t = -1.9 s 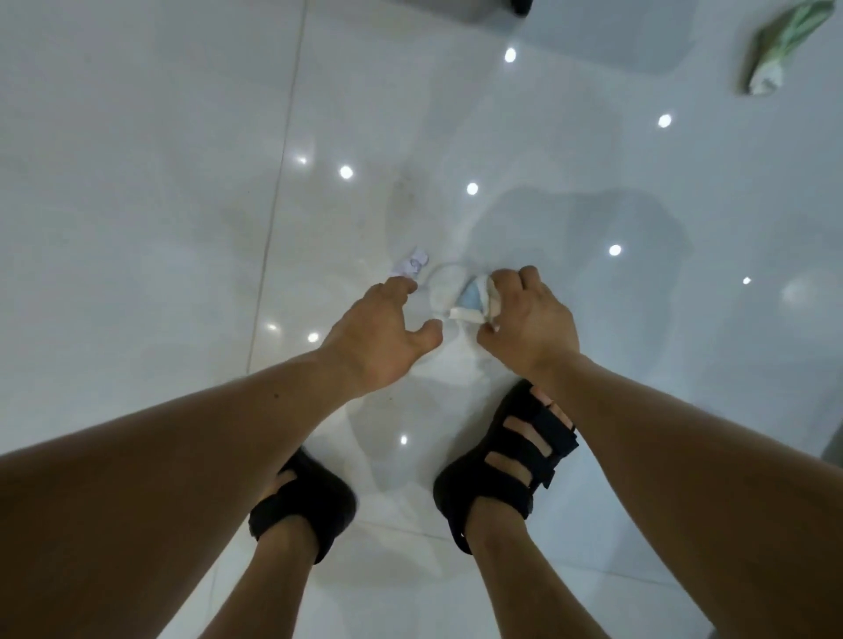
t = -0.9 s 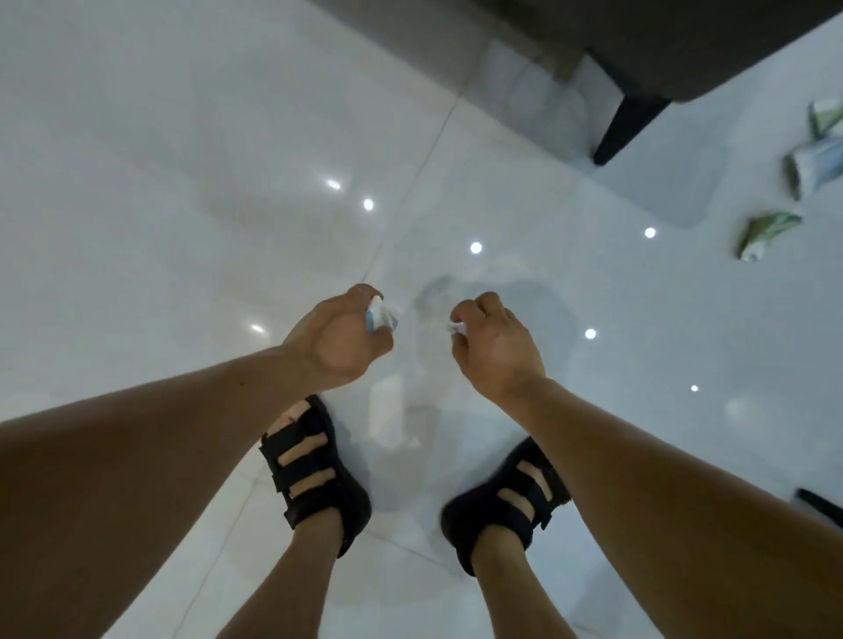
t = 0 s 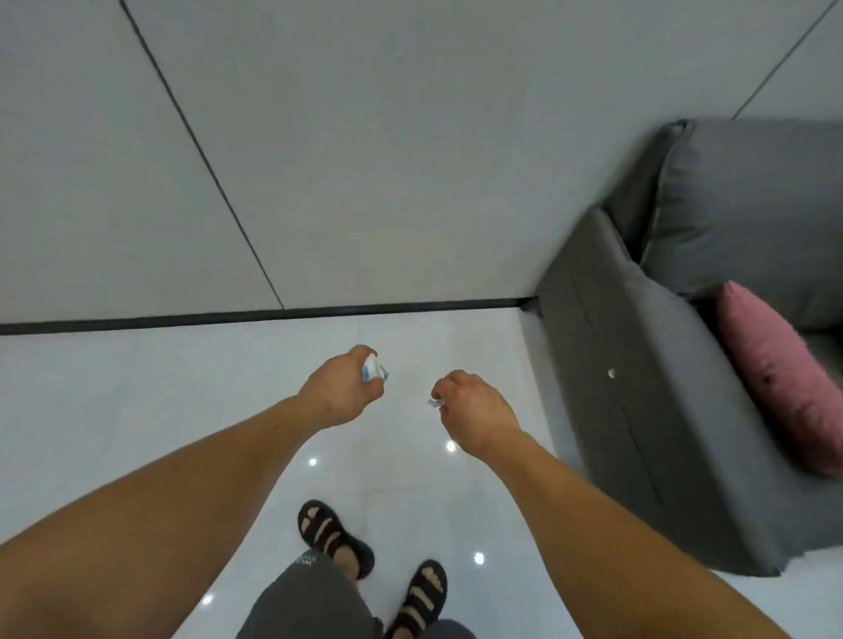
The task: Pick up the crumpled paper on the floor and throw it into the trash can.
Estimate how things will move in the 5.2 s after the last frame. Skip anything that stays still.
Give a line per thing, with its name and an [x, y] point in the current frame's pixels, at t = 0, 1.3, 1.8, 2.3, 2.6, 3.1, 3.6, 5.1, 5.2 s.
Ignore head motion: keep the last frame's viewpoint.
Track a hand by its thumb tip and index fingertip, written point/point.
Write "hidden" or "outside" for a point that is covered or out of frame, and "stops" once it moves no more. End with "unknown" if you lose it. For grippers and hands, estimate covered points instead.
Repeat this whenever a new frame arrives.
crumpled blue and white paper cup: [373, 369] outside outside outside outside outside outside hidden hidden
crumpled pale purple paper: [436, 401] outside outside outside outside outside outside hidden hidden
left hand: [381, 377]/[373, 354] outside outside outside outside outside outside outside outside
right hand: [450, 398]/[436, 392] outside outside outside outside outside outside outside outside

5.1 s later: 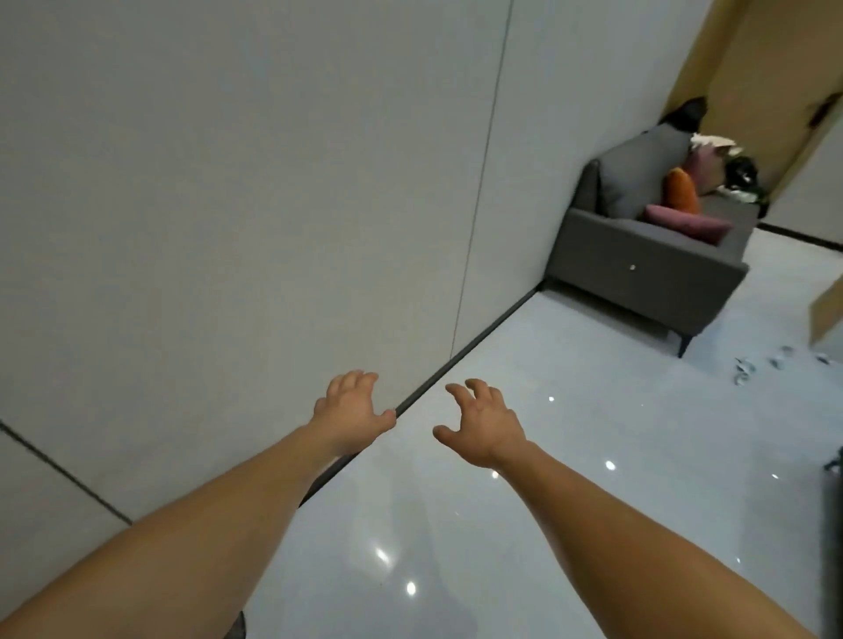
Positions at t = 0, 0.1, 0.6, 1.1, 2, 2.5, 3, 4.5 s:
left hand: [392, 409]/[371, 370] [446, 407]/[426, 364] [654, 388]/[641, 350] [724, 335]/[718, 312] [838, 280]/[825, 267] outside outside [756, 362]/[743, 362]
right hand: [436, 425]/[450, 381] [488, 424]/[504, 382] [707, 423]/[737, 397] [771, 364]/[808, 353] outside outside outside [747, 371]/[750, 372]

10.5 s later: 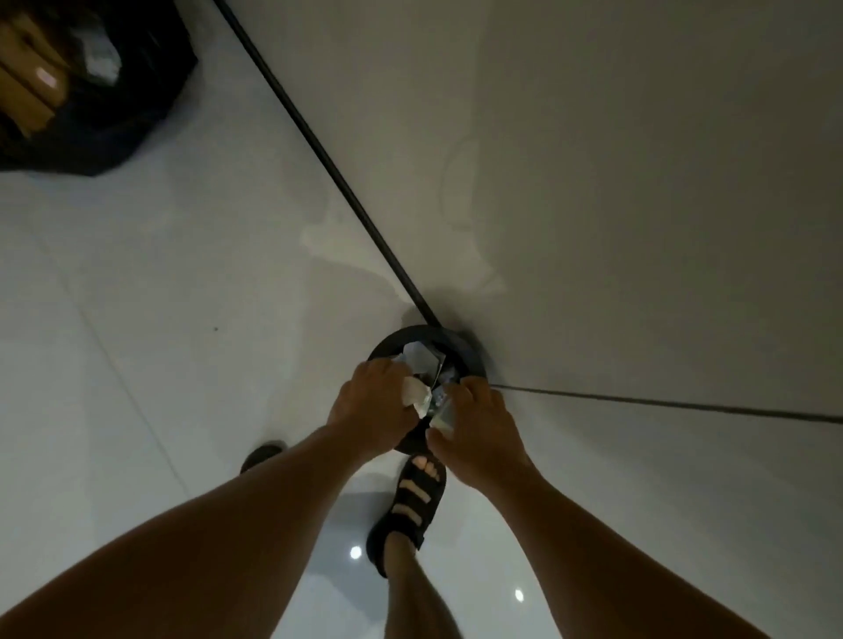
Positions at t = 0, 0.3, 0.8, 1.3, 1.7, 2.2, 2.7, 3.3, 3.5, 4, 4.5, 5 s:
crushed blue and white paper cup: [443, 411] [431, 397] [449, 387] hidden hidden hidden hidden hidden hidden hidden hidden hidden
left hand: [417, 406]/[411, 374] [403, 412]/[402, 358] [420, 380]/[414, 308] unknown
right hand: [426, 427]/[445, 384] [417, 413]/[437, 372] [444, 428]/[493, 376] unknown

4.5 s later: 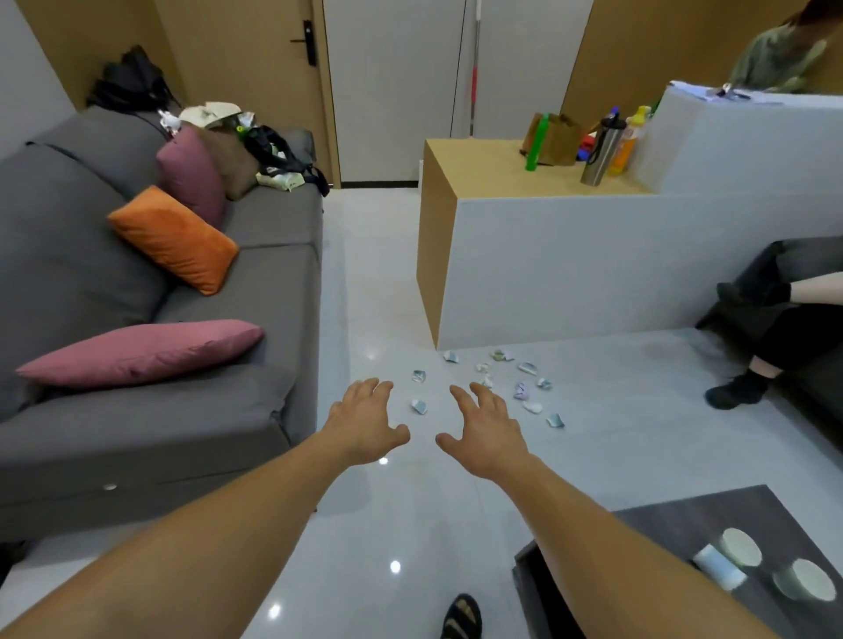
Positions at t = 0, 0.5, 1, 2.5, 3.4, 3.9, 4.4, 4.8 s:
crumpled green and white paper cup: [387, 434] [387, 434] hidden [385, 436] [368, 319] [306, 294] [122, 630] outside
crumpled blue and white paper cup: [418, 406] [418, 406] [418, 406] [357, 444] [344, 326] [274, 322] outside hidden
left hand: [407, 425]/[388, 377] [412, 323]/[393, 301] [393, 331]/[380, 325] [365, 431]/[357, 431] [347, 317]/[333, 307] [292, 313]/[257, 309] outside unknown
right hand: [438, 432]/[457, 382] [440, 332]/[446, 303] [415, 341]/[419, 326] [389, 438]/[378, 428] [368, 325]/[363, 313] [315, 304]/[296, 292] [154, 635]/outside outside

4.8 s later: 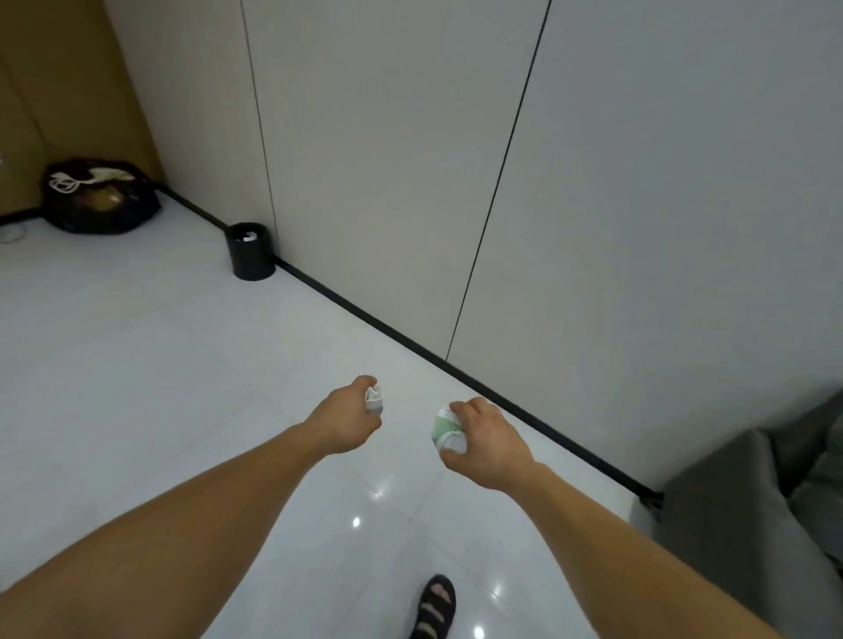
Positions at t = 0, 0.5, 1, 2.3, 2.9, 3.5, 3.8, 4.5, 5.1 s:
crumpled green and white paper cup: [449, 431] [341, 302] [250, 220] [191, 127] [220, 151] [249, 231] [247, 231] hidden hidden
crumpled blue and white paper cup: [373, 399] [282, 307] [202, 226] [161, 129] [202, 152] [238, 234] [234, 227] hidden hidden
left hand: [379, 411]/[373, 376] [289, 308]/[276, 291] [203, 223]/[194, 211] [160, 127]/[158, 120] [200, 149]/[200, 148] [240, 235]/[237, 230] [236, 234]/[233, 227] [221, 147]/[223, 146] [244, 129]/[263, 126]
right hand: [441, 446]/[451, 403] [342, 310]/[339, 287] [248, 227]/[250, 210] [188, 132]/[194, 124] [217, 154]/[225, 152] [248, 235]/[253, 231] [246, 234]/[252, 230] [223, 147]/[239, 145] [241, 133]/[262, 134]

